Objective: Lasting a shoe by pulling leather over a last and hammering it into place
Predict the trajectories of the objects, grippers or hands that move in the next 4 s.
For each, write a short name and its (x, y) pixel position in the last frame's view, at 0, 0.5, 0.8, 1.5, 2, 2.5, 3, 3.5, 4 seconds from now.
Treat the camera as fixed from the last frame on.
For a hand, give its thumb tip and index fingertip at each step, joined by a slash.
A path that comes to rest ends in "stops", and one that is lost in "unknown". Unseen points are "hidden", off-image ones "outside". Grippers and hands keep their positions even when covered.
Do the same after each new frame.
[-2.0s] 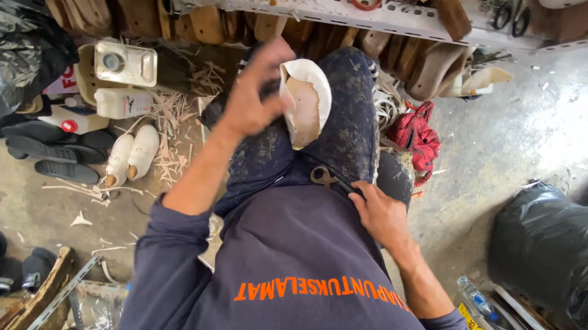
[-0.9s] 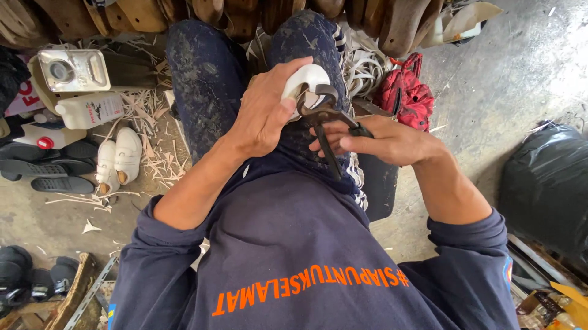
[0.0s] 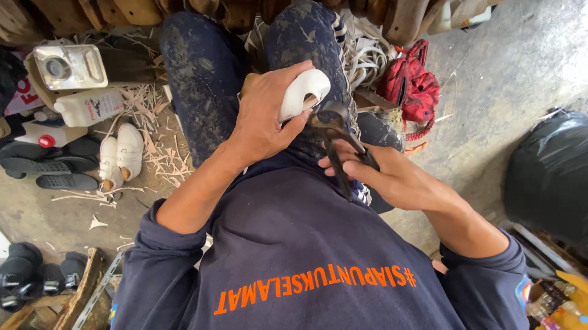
white shoe on wooden last: (300, 93) (305, 102) (301, 103) (297, 102) (306, 114) (290, 102) (298, 108) (284, 88) (282, 86)
metal lasting pincers: (338, 138) (350, 139) (339, 139) (327, 146) (352, 153) (324, 138) (336, 149) (317, 130) (311, 125)
left hand: (310, 109)/(309, 67) (312, 122)/(314, 81) (310, 119)/(308, 79) (309, 115)/(306, 77) (313, 127)/(317, 93) (299, 116)/(297, 79) (304, 119)/(307, 85) (293, 104)/(294, 64) (290, 104)/(286, 62)
right hand: (345, 165)/(327, 152) (361, 169)/(331, 159) (341, 166)/(337, 166) (336, 173)/(310, 162) (364, 175)/(335, 174) (328, 158)/(327, 163) (339, 171)/(323, 170) (320, 157)/(322, 161) (315, 147)/(317, 136)

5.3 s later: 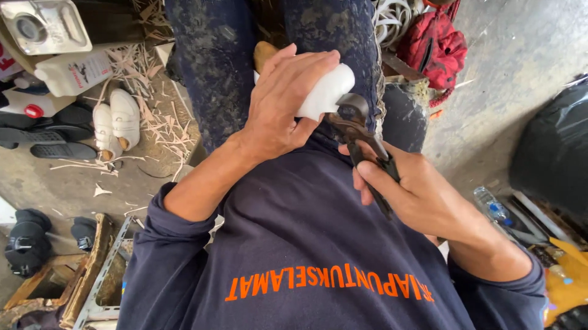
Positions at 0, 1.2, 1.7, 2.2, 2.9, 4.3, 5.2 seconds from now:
white shoe on wooden last: (319, 90) (305, 91) (296, 99) (300, 83) (298, 75) (285, 82) (287, 79)
metal lasting pincers: (360, 142) (336, 131) (330, 134) (330, 126) (332, 104) (327, 108) (322, 108)
left hand: (326, 101)/(333, 63) (316, 113)/(317, 63) (308, 110)/(312, 75) (294, 85)/(307, 44) (291, 75)/(305, 37) (287, 80)/(300, 46) (285, 79)/(296, 43)
right hand: (360, 164)/(346, 168) (343, 145)/(344, 131) (336, 144)/(339, 135) (338, 140)/(335, 118) (342, 117)/(346, 104) (339, 116)/(339, 121) (333, 116)/(338, 103)

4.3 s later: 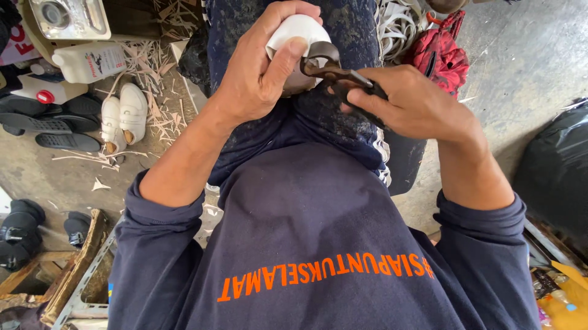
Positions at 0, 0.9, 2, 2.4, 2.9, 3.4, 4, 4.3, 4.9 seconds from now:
white shoe on wooden last: (300, 48) (301, 47) (294, 53) (303, 52) (296, 60) (288, 53) (294, 57) (295, 70) (294, 68)
metal lasting pincers: (338, 78) (334, 85) (334, 83) (324, 93) (321, 102) (327, 83) (315, 97) (315, 107) (339, 155)
left hand: (302, 42)/(316, 14) (299, 43)/(311, 15) (297, 49)/(309, 24) (302, 47)/(314, 24) (297, 61)/(308, 33) (290, 44)/(304, 22) (297, 51)/(309, 31) (301, 70)/(312, 45) (306, 74)/(300, 18)
right hand: (348, 95)/(347, 104) (340, 101)/(346, 88) (347, 106)/(340, 86) (333, 112)/(338, 96) (335, 126)/(336, 109) (337, 102)/(329, 79) (320, 113)/(326, 103) (318, 125)/(324, 132) unknown

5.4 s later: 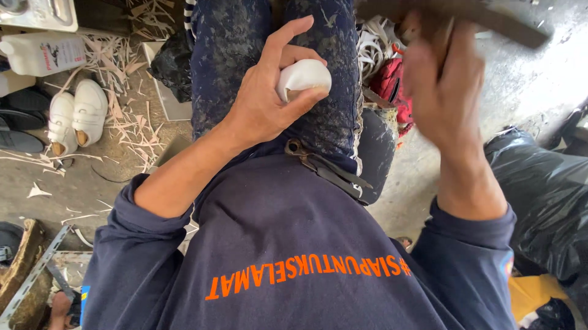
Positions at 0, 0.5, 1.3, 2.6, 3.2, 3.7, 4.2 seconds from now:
white shoe on wooden last: (304, 80) (302, 79) (303, 81) (229, 81) (229, 91) (232, 87) (235, 87)
cobbler's hammer: (452, 18) (397, 89) (413, 70) (292, 97) (286, 94) (309, 114) (307, 93)
left hand: (324, 93)/(306, 24) (326, 90)/(306, 21) (321, 86)/(301, 14) (224, 75)/(180, 30) (219, 74)/(188, 31) (222, 75)/(215, 45) (218, 67)/(211, 39)
right hand: (433, 34)/(426, 28) (373, 98)/(381, 64) (378, 82)/(391, 112) (275, 112)/(290, 96) (256, 104)/(264, 90) (281, 120)/(289, 104) (272, 103)/(291, 90)

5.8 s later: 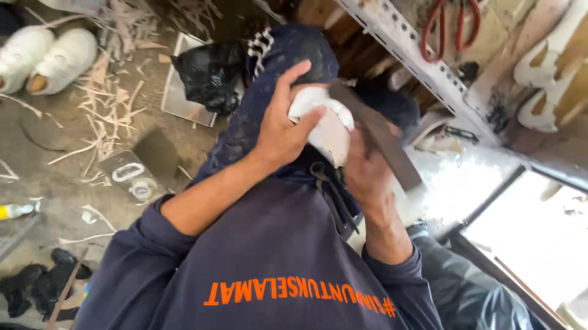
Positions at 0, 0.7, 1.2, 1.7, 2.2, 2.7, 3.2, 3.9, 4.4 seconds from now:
white shoe on wooden last: (324, 122) (346, 182) (360, 186) (359, 181) (358, 174) (352, 166) (332, 157) (334, 159) (340, 159)
cobbler's hammer: (375, 131) (416, 188) (441, 259) (452, 255) (432, 236) (419, 230) (389, 214) (378, 201) (384, 205)
left hand: (323, 110)/(308, 65) (352, 203)/(381, 146) (365, 203)/(392, 154) (365, 198)/(393, 147) (368, 195)/(387, 144) (357, 188)/(372, 134) (335, 174)/(343, 108) (338, 177)/(351, 116) (342, 179)/(357, 122)
right hand: (365, 146)/(361, 145) (406, 185)/(408, 174) (417, 240)/(423, 227) (418, 231)/(422, 221) (400, 218)/(407, 208) (391, 218)/(391, 216) (373, 204)/(374, 201) (369, 191)/(370, 180) (371, 192)/(374, 183)

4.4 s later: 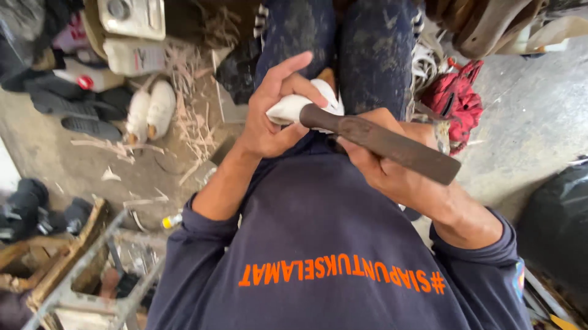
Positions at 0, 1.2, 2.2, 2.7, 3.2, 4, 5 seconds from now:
white shoe on wooden last: (305, 105) (314, 111) (326, 66) (329, 58) (309, 72) (324, 69) (333, 80)
metal lasting pincers: (373, 163) (373, 163) (373, 163) (373, 163) (373, 163) (373, 163) (407, 165)
cobbler's hammer: (377, 140) (467, 109) (486, 59) hidden hidden hidden hidden
left hand: (305, 124)/(299, 56) (387, 176)/(381, 142) (339, 90)/(327, 61) (345, 126)/(340, 111) (309, 82)/(323, 50) (298, 45)/(339, 32) (297, 74)/(343, 75)
right hand: (351, 129)/(358, 118) (446, 114)/(435, 131) (475, 57)/(464, 66) unknown

